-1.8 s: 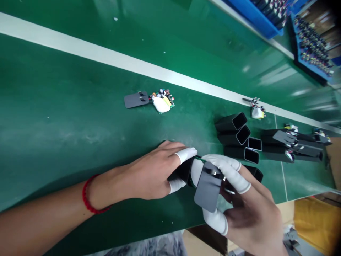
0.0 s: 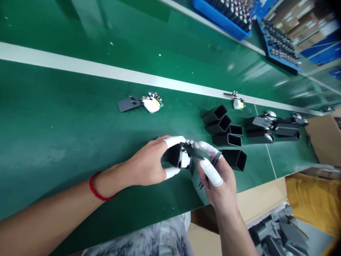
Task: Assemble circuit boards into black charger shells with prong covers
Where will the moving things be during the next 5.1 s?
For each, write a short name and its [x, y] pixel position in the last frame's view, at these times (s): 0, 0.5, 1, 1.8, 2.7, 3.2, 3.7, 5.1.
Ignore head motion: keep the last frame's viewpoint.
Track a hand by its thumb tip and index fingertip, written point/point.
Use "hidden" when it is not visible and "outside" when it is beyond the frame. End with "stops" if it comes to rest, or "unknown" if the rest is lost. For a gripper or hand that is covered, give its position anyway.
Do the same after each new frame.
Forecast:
black charger shell: [174, 156] [182, 173] [182, 174] [178, 160] [174, 163] [175, 164] [174, 165] [171, 155]
circuit board with prong cover: [185, 158] [195, 174] [249, 174] [217, 170] [200, 171] [202, 170] [197, 169] [181, 156]
black tweezers: [216, 159] [212, 168] [339, 182] [279, 189] hidden hidden [242, 214] hidden
left hand: [180, 168]/[184, 143] [183, 185]/[204, 161] [191, 192]/[192, 152] [190, 184]/[194, 142] [191, 183]/[200, 142] [193, 184]/[200, 142] [188, 182]/[196, 146] [181, 170]/[182, 142]
right hand: [202, 158]/[199, 145] [188, 171]/[193, 156] [295, 160]/[275, 151] [218, 198]/[251, 148] [205, 196]/[225, 159] [196, 198]/[239, 158] [201, 197]/[222, 156] [181, 152]/[180, 146]

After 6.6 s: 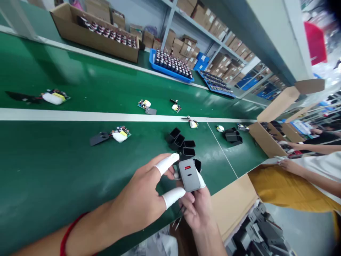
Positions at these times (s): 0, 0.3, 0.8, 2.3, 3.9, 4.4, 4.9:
black charger shell: [189, 175] [194, 173] [198, 169] [175, 170] hidden hidden hidden
black tweezers: [178, 219] [184, 214] [216, 174] [216, 180] hidden hidden hidden
circuit board with prong cover: [55, 97] [55, 97] [55, 97] [55, 97] [160, 104] [149, 135] [153, 147]
left hand: [175, 186]/[178, 161] [180, 182]/[181, 159] [194, 180]/[199, 151] [167, 177]/[185, 156] unknown
right hand: [190, 173]/[182, 176] [197, 171]/[187, 174] [209, 164]/[200, 166] [238, 175]/[217, 170] [158, 109]/[160, 106] [148, 134]/[154, 129] [144, 180]/[144, 179]

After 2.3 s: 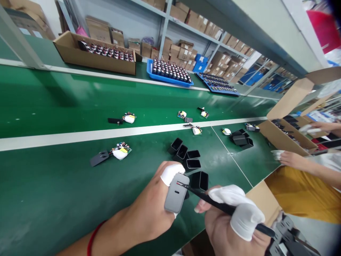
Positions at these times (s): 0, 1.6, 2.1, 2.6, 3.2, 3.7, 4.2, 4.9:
black charger shell: [176, 193] hidden hidden hidden [154, 232] [147, 237] [147, 229] [145, 220]
circuit board with prong cover: hidden hidden hidden hidden [165, 229] [205, 238] [168, 223] [169, 227]
black tweezers: [224, 206] hidden hidden hidden hidden [159, 201] hidden hidden
circuit board with prong cover: [128, 118] [160, 115] [148, 151] [155, 161] stops
right hand: [249, 208]/[223, 199] [158, 119]/[160, 115] [148, 148]/[155, 142] [147, 199]/[147, 198] [158, 215]/[153, 202] [209, 223]/[199, 213] [178, 236]/[172, 190] outside/[174, 192]

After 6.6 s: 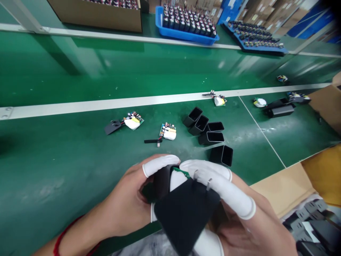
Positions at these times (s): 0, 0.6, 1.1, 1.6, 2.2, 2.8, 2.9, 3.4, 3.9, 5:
black charger shell: [159, 185] [162, 185] [159, 191] [174, 185] [170, 181] [174, 179] [171, 179] [172, 181] [194, 173] [208, 173]
circuit board with prong cover: [179, 183] hidden hidden [170, 199] [155, 199] [162, 206] [156, 209] [169, 203] hidden hidden
left hand: [179, 207]/[181, 164] [173, 198]/[180, 162] [178, 203]/[182, 167] [185, 205]/[182, 166] [183, 200]/[179, 160] [178, 186]/[174, 160] [172, 185]/[173, 160] [178, 188]/[178, 161] [190, 192]/[184, 157] [191, 183]/[204, 159]
right hand: [182, 171]/[180, 177] [191, 213]/[197, 167] [182, 204]/[182, 163] [172, 194]/[177, 155] [191, 199]/[192, 171] [186, 212]/[189, 182] [184, 212]/[182, 186] [195, 204]/[194, 176] [208, 181]/[198, 172] [224, 184]/[218, 170]

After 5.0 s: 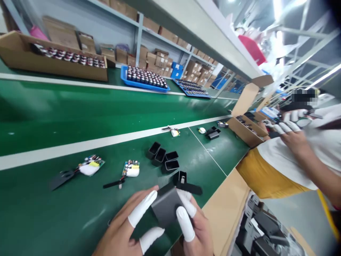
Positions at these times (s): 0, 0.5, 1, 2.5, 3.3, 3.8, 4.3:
black charger shell: [167, 205] [212, 152] stops
circuit board with prong cover: hidden [223, 151] hidden [196, 161] stops
circuit board with prong cover: [131, 169] [131, 169] [131, 169] [134, 171] [93, 229] [104, 227] [110, 226]
black charger shell: [180, 179] [180, 179] [180, 179] [103, 208] [111, 222] [110, 223] [109, 225]
right hand: [178, 212]/[175, 199] [212, 151]/[216, 148] [213, 153]/[222, 148] [132, 177]/[125, 161] [95, 255]/[102, 205] outside/[116, 199] [110, 251]/[118, 200]

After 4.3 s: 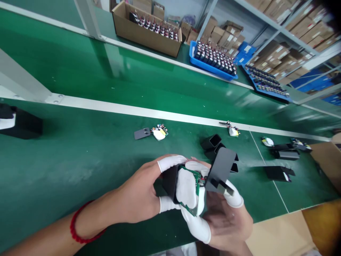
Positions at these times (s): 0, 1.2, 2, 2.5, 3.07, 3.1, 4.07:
circuit board with prong cover: [188, 189] [186, 189] [186, 179] [185, 184] [180, 185] [180, 185] [189, 186]
black charger shell: [169, 183] [170, 182] [174, 179] [176, 181] [173, 185] [173, 185] [178, 183]
left hand: [186, 202]/[191, 164] [182, 202]/[194, 166] [186, 198]/[188, 162] [186, 198]/[187, 160] [179, 193]/[183, 159] [178, 192]/[182, 159] [183, 195]/[182, 161]
right hand: [191, 210]/[199, 173] [182, 213]/[201, 169] [184, 184]/[183, 161] [188, 195]/[186, 168] [183, 183]/[177, 167] [182, 182]/[175, 168] unknown

